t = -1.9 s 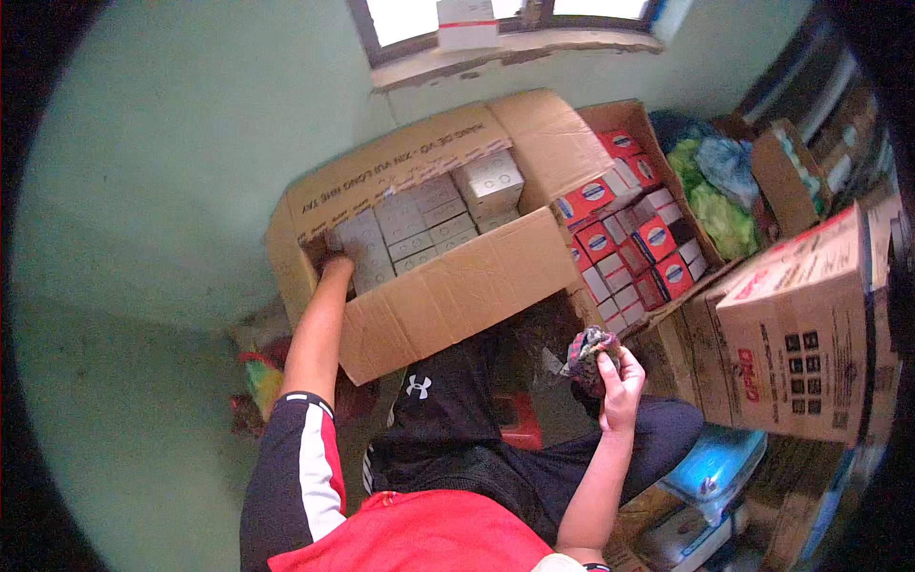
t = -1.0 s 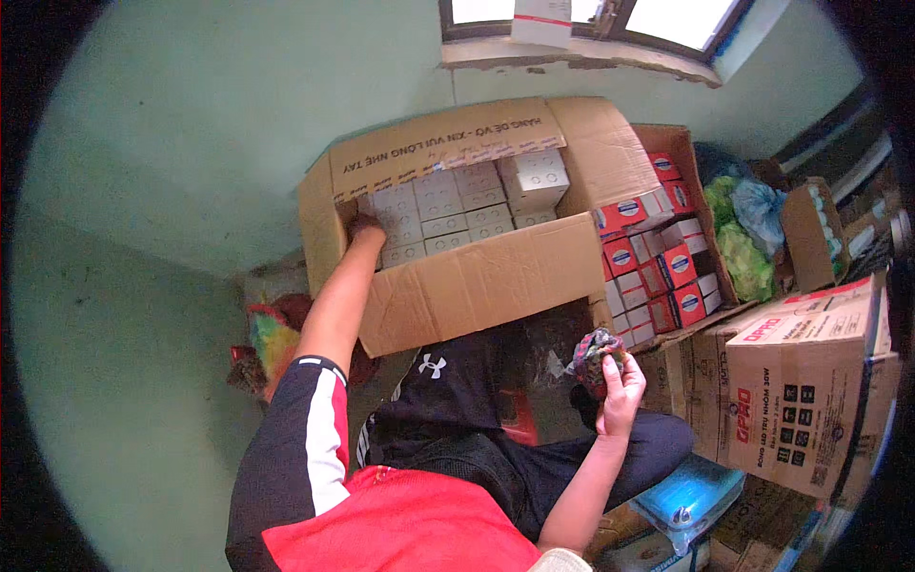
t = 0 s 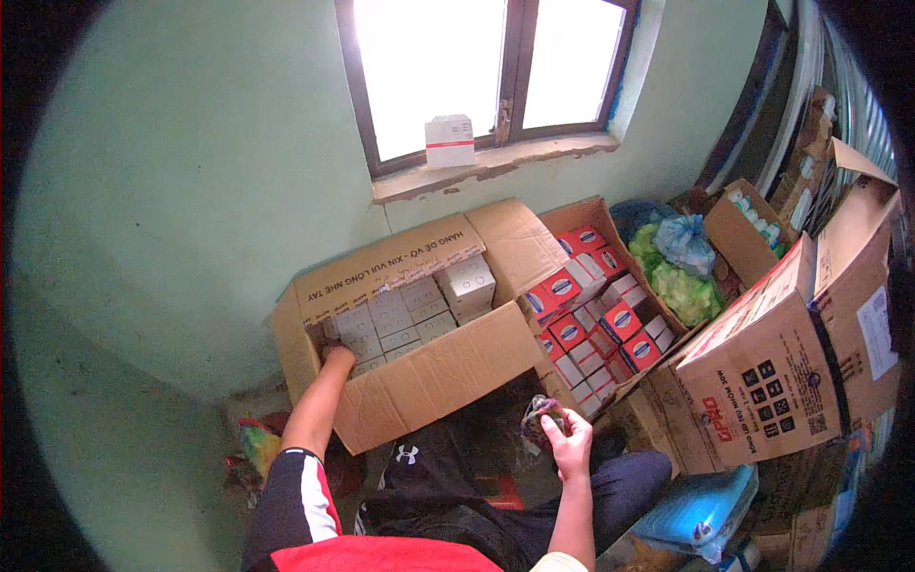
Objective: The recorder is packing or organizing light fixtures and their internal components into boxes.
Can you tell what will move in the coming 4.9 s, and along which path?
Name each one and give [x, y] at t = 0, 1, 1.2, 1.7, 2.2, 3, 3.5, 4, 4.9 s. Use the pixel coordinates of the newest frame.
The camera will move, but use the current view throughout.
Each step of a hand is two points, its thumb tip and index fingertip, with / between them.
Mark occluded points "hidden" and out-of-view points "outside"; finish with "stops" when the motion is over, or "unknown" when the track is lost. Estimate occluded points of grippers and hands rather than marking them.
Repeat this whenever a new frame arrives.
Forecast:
white plastic junction box: hidden hidden hidden hidden [348, 323] [484, 458] [471, 432] [481, 422] [474, 441]
multicolored cleaning rag: [540, 419] [551, 420] [553, 419] [557, 422] [558, 416] [502, 428] [490, 402] [450, 445] [513, 406]
right hand: [545, 420]/[546, 414] [553, 420]/[556, 412] [556, 418]/[559, 411] [561, 418]/[561, 411] [573, 413]/[570, 403] [483, 435]/[499, 420] [476, 421]/[487, 394] [453, 458]/[455, 432] [496, 425]/[508, 407]

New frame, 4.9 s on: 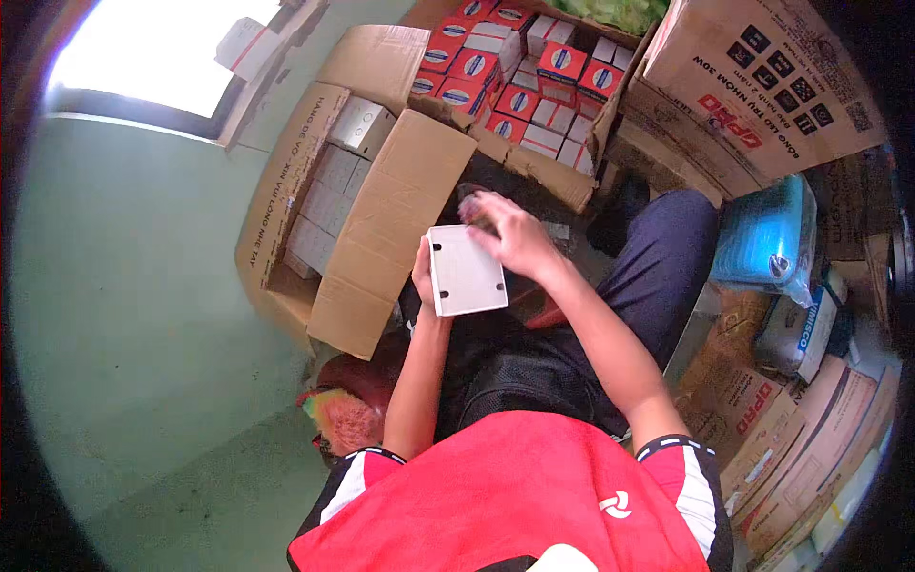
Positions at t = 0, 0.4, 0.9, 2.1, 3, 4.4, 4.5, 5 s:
white plastic junction box: [467, 269] [505, 298] [473, 277] [497, 208] [506, 206] [502, 223] [493, 237] [509, 230]
multicolored cleaning rag: [476, 209] [470, 241] [453, 223] [518, 220] [510, 204] [447, 214] [446, 205] hidden
left hand: [426, 238]/[469, 221] [488, 271]/[500, 261] [463, 243]/[481, 235] [513, 224]/[522, 188] [511, 209]/[511, 176] [446, 197]/[467, 198] [437, 207]/[462, 204] [505, 210]/[524, 163]
right hand: [472, 240]/[473, 214] [481, 225]/[479, 226] [489, 291]/[476, 203] [501, 233]/[534, 224] [513, 224]/[542, 220] [516, 237]/[527, 221] [512, 245]/[508, 226] [539, 215]/[519, 200]

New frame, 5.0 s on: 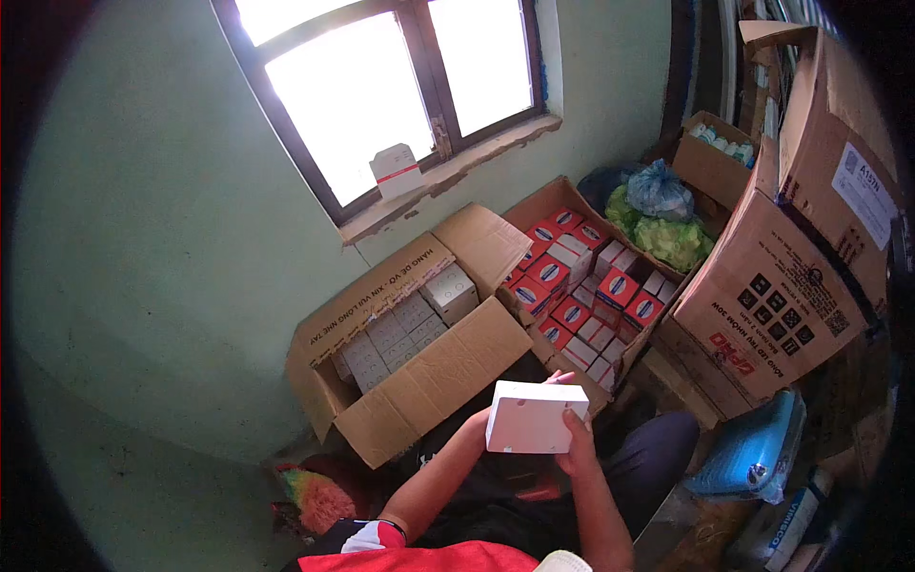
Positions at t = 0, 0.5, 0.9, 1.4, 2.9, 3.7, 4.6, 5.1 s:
white plastic junction box: [536, 418] [582, 387] [560, 396] [521, 381] [560, 414] [539, 420] [547, 434] [536, 417]
multicolored cleaning rag: hidden hidden hidden [630, 392] [540, 432] [562, 416] [529, 406] [519, 388]
left hand: [541, 401]/[565, 372] [511, 417]/[541, 412] [530, 402]/[538, 401] [516, 407]/[501, 389] [554, 439]/[546, 419] [556, 433]/[546, 415] [550, 433]/[546, 405] [515, 370]/[514, 367]
right hand: [563, 413]/[551, 398] [611, 396]/[597, 378] [586, 405]/[578, 385] [628, 383]/[639, 367] [530, 420]/[535, 409] [569, 391]/[561, 393] [593, 419]/[566, 370] [525, 431]/[533, 417]

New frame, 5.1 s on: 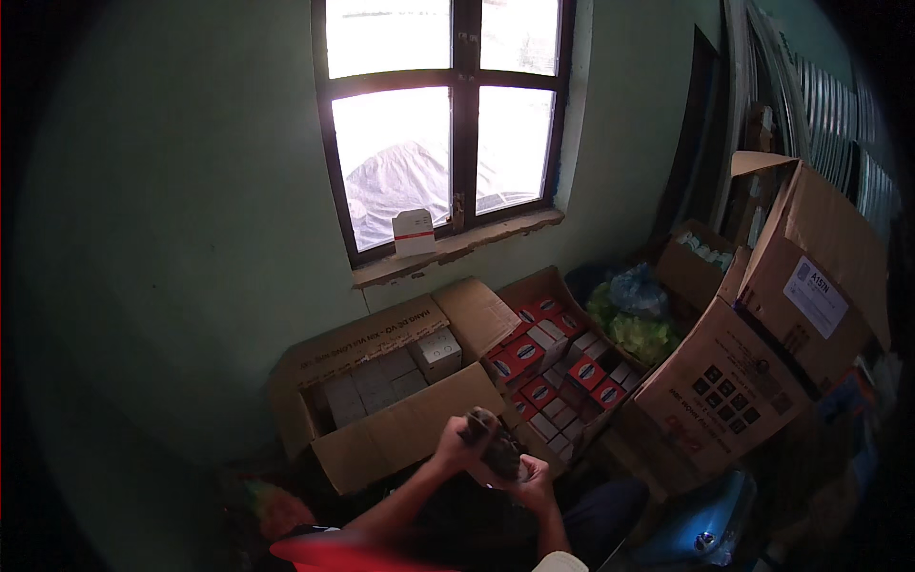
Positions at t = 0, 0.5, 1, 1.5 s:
white plastic junction box: [503, 469] [515, 464] [506, 448] [513, 459]
multicolored cleaning rag: [492, 442] [517, 453] [506, 449] [487, 445]
left hand: [491, 425]/[490, 424] [516, 461]/[514, 439] [511, 454]/[522, 429] [505, 449]/[513, 434]
right hand: [492, 480]/[500, 469] [500, 474]/[510, 468] [500, 467]/[513, 467] [505, 476]/[521, 472]

